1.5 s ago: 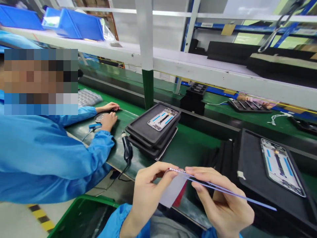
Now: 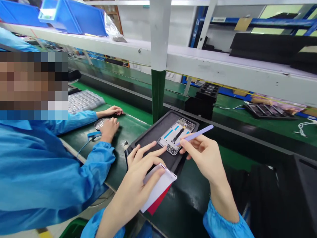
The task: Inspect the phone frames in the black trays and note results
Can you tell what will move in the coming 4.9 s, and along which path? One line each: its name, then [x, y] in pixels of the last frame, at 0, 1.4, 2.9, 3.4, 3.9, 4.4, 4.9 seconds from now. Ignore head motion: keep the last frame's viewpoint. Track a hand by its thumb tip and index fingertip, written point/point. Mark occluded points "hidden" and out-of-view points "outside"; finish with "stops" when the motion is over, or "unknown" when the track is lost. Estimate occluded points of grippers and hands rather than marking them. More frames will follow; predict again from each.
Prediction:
blue tweezers: [195, 135] [189, 137] hidden hidden hidden hidden hidden
white and red sticker sheet: [158, 188] [158, 189] hidden hidden outside outside outside
black tray with phone frame: [166, 141] [166, 141] hidden outside hidden hidden hidden

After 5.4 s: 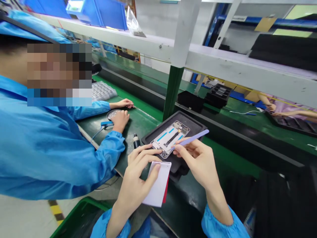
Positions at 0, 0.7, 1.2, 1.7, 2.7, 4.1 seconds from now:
blue tweezers: [192, 139] [177, 136] [180, 138] [206, 151] hidden outside
white and red sticker sheet: [158, 184] [155, 178] [155, 178] [151, 164] hidden outside
black tray with phone frame: [173, 140] [173, 140] [173, 140] [171, 141] outside outside
left hand: [155, 161]/[160, 164] [151, 162]/[158, 165] [151, 161]/[158, 165] [150, 147]/[149, 150] unknown
right hand: [173, 141]/[175, 143] [163, 142]/[164, 145] [165, 144]/[164, 144] [193, 146]/[191, 145] unknown

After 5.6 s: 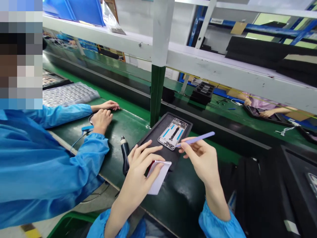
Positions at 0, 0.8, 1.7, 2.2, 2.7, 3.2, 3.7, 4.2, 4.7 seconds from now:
blue tweezers: [196, 139] [198, 143] [229, 151] hidden hidden [181, 141] [167, 135] stops
white and red sticker sheet: [158, 177] [144, 163] [138, 184] outside outside [146, 183] [143, 182] stops
black tray with phone frame: [166, 139] [166, 140] [179, 138] [307, 200] outside stops
left hand: [158, 160]/[165, 163] [145, 147]/[146, 149] [142, 153]/[138, 161] outside outside [146, 165]/[149, 166] [144, 160]/[149, 164] stops
right hand: [179, 140]/[181, 143] [187, 139]/[185, 141] [207, 143]/[205, 141] unknown

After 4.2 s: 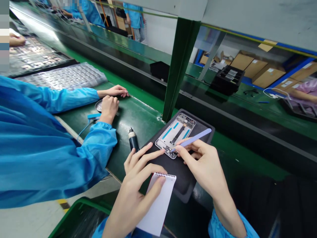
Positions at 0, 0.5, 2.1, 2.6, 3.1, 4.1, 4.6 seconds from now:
white and red sticker sheet: [158, 204] [158, 204] hidden hidden outside hidden hidden
black tray with phone frame: [181, 151] [181, 151] hidden hidden outside hidden hidden

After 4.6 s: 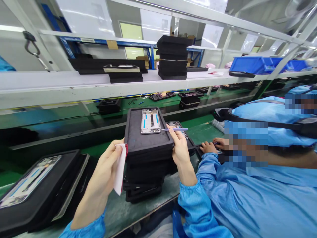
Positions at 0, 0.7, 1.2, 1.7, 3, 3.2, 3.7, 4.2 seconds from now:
blue tweezers: [173, 130] [188, 129] [196, 128] [212, 135] [22, 204] [34, 181] [16, 171] [17, 171]
white and red sticker sheet: [120, 169] [174, 144] [174, 149] [132, 174] outside outside outside outside
black tray with phone frame: [148, 131] [183, 121] [179, 127] stops
left hand: [126, 143]/[125, 146] [182, 129]/[175, 132] [181, 133]/[175, 137] [135, 147]/[137, 153] [2, 222]/[11, 222] outside/[0, 225] outside/[2, 215] outside
right hand: [168, 127]/[165, 125] [199, 121]/[199, 124] [193, 127]/[192, 128] [205, 128]/[202, 129] [11, 221]/outside [16, 194]/[13, 196] outside/[7, 186] outside/[4, 188]

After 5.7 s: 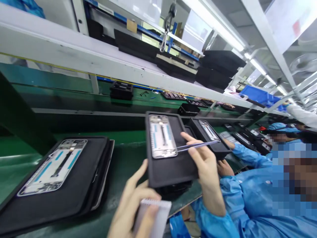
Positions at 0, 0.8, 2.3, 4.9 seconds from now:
blue tweezers: [199, 145] [147, 180] [103, 187] [149, 164]
white and red sticker sheet: [153, 219] [99, 232] outside outside
black tray with phone frame: [169, 148] [181, 138] [181, 138] hidden
left hand: [161, 182]/[168, 187] [100, 198]/[108, 198] [53, 212]/[63, 217] [75, 214]/[89, 210]
right hand: [187, 145]/[185, 145] [120, 191]/[115, 192] [76, 204]/[68, 206] [116, 176]/[117, 177]

